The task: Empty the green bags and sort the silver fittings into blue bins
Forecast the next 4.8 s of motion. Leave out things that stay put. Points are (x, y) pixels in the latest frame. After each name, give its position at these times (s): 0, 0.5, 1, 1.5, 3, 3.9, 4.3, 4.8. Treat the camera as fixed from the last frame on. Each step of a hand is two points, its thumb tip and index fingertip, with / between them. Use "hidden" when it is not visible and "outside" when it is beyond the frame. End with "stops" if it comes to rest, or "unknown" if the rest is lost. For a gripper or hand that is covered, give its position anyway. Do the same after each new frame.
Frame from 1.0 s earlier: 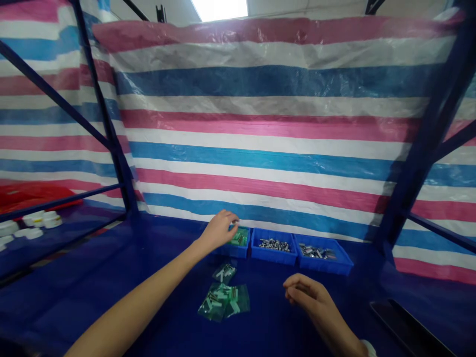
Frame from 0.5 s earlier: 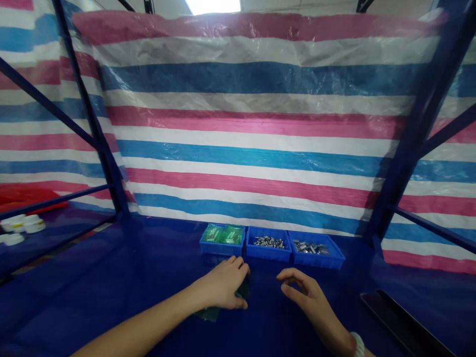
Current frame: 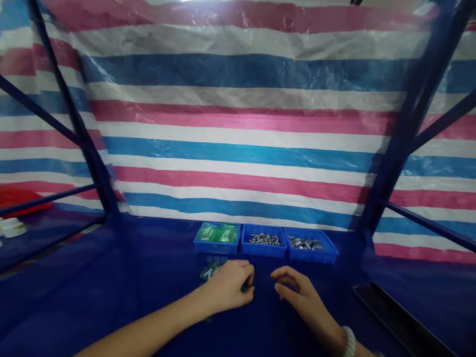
small green plastic bag: (246, 285) (267, 280) (262, 276) (265, 285) (230, 223) hidden hidden hidden
small green plastic bag: (210, 271) (210, 271) (210, 271) (210, 271) (210, 271) (210, 271) (237, 259) (270, 280)
left hand: (250, 292)/(250, 287) (269, 317)/(276, 321) (255, 276)/(255, 263) (248, 302)/(260, 309) (234, 217)/(234, 212) (225, 242)/(220, 249) (238, 262)/(237, 259) (263, 284)/(261, 290)
right hand: (272, 285)/(272, 280) (275, 290)/(273, 264) (274, 286)/(273, 273) (292, 306)/(283, 312) (274, 285)/(275, 277) (273, 288)/(273, 287) (272, 282)/(272, 277) (281, 285)/(280, 288)

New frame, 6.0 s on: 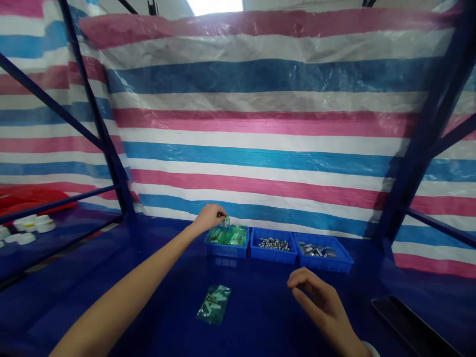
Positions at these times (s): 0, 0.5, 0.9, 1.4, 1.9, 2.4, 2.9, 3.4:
small green plastic bag: (214, 303) (214, 303) (214, 303) (271, 280) (282, 296) (278, 289) (222, 215) (227, 232)
left hand: (228, 217)/(227, 214) (226, 225)/(226, 220) (222, 298)/(230, 278) (276, 278)/(264, 274) (271, 300)/(275, 312) (270, 284)/(271, 280) (219, 212)/(220, 212) (223, 220)/(224, 215)
right hand: (294, 288)/(292, 292) (291, 291)/(290, 297) (289, 293)/(288, 300) (281, 295)/(278, 279) (295, 296)/(293, 305) (290, 296)/(290, 292) (287, 287)/(284, 282) (287, 288)/(285, 285)

